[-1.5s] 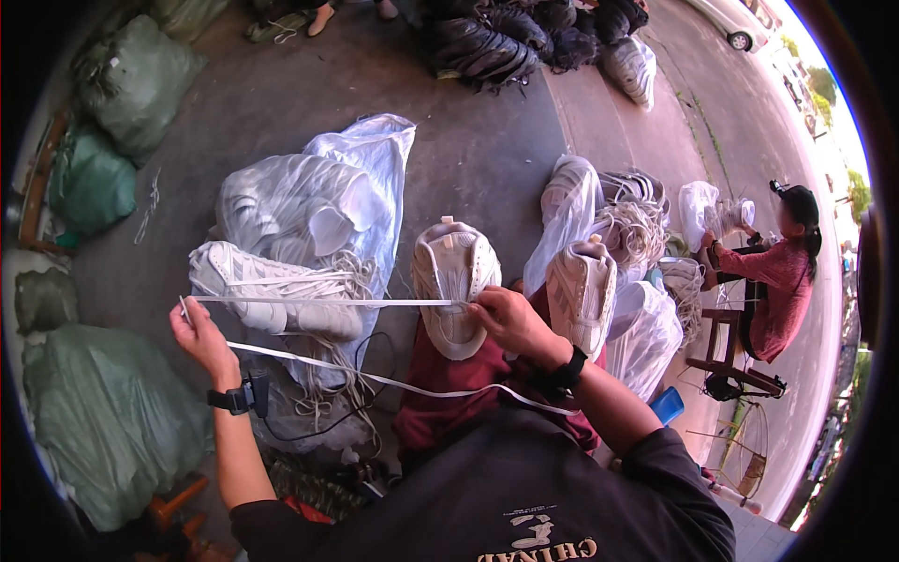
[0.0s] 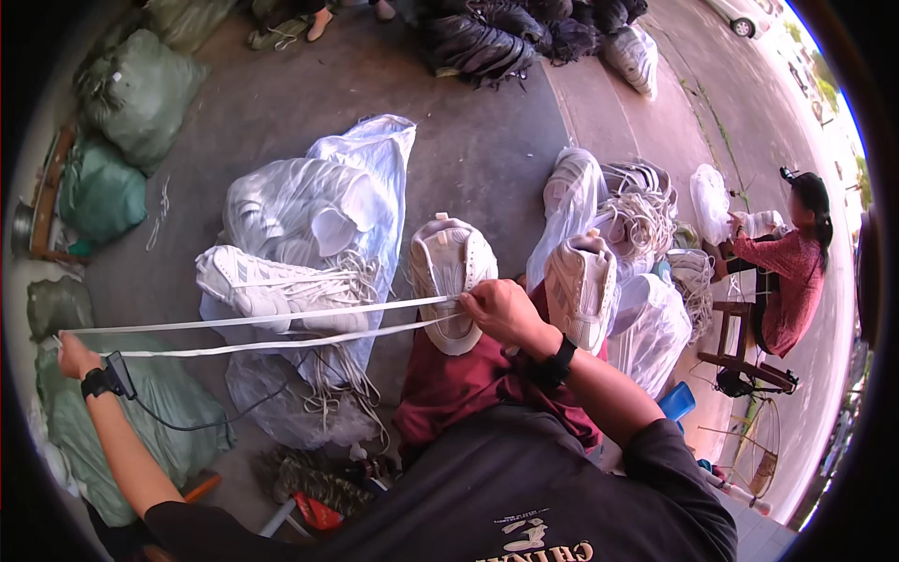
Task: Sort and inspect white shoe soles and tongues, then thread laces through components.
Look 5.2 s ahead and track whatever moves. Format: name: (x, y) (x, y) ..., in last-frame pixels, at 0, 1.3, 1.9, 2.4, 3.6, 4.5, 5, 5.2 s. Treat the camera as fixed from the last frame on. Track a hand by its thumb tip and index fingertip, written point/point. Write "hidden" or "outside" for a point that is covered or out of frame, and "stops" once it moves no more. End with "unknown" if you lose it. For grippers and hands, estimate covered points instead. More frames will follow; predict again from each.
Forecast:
flat white shoelace: (337, 311) (322, 313) (329, 325) (328, 326) (298, 351) (277, 377) (317, 343) (320, 340)
white sneaker: (452, 284) (456, 296) (457, 301) (456, 304) (454, 331) (457, 349) (455, 310) (461, 306)
left hand: (64, 330)/(69, 337) (84, 337)/(92, 344) (85, 355)/(90, 361) (73, 363)/(76, 368) (80, 381)/(80, 376) (73, 404)/(74, 396) (85, 390)/(85, 379) (83, 391)/(83, 382)
right hand: (467, 295)/(481, 306) (444, 300)/(436, 298) (454, 307)/(444, 306) (444, 308)/(438, 304) (442, 329)/(435, 327) (441, 349)/(437, 343) (442, 312)/(437, 309) (438, 305)/(435, 302)

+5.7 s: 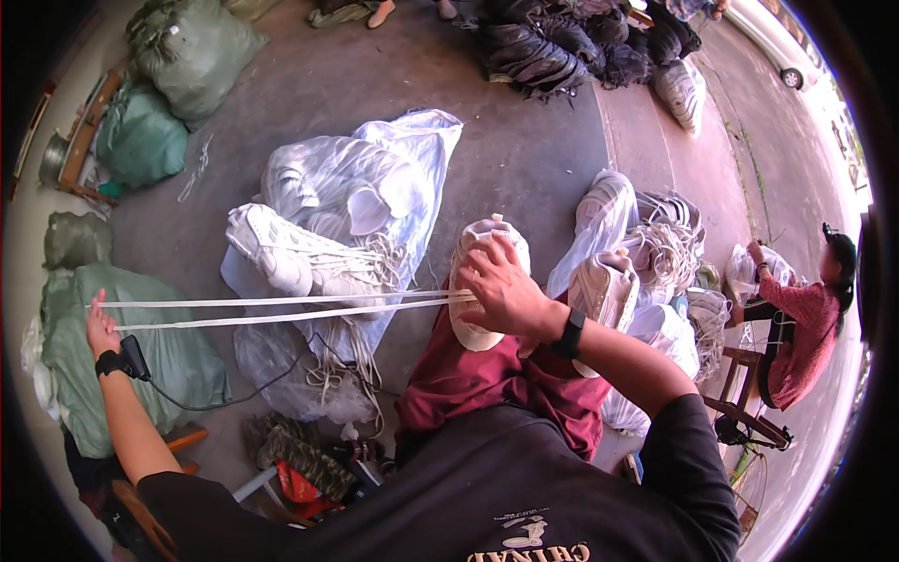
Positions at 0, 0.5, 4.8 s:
flat white shoelace: (344, 303) (355, 302) (667, 353)
left hand: (96, 297)/(100, 290) (106, 312)/(109, 306) unknown
right hand: (470, 306)/(464, 274) (532, 286)/(528, 281) (814, 399)/(810, 399)

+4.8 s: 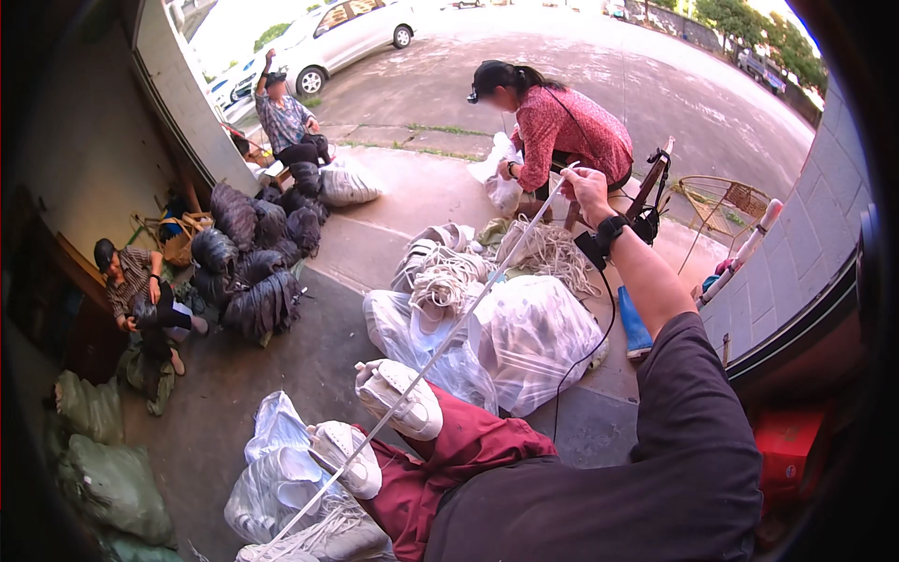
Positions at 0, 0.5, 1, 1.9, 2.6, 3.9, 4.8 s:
flat white shoelace: (410, 391) (396, 417) (358, 465) outside outside (258, 524) (352, 447)
right hand: (567, 165)/(566, 172) (580, 153)/(576, 160) (551, 74)/(540, 81) unknown

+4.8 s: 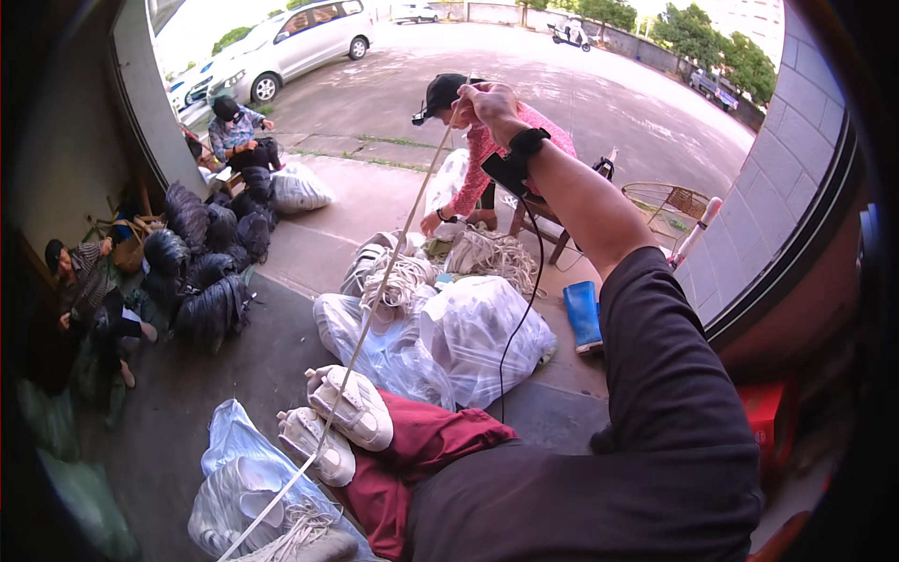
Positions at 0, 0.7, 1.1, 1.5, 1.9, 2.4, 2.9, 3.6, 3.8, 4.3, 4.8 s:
flat white shoelace: (330, 419) (288, 468) (270, 489) (270, 491) (274, 511) outside (221, 542) (326, 542) (318, 521) (305, 512) (304, 501)
right hand: (467, 81)/(462, 91) (442, 76)/(434, 82) (425, 80)/(417, 83) (422, 78)/(412, 82) (321, 11)/(318, 23) unknown

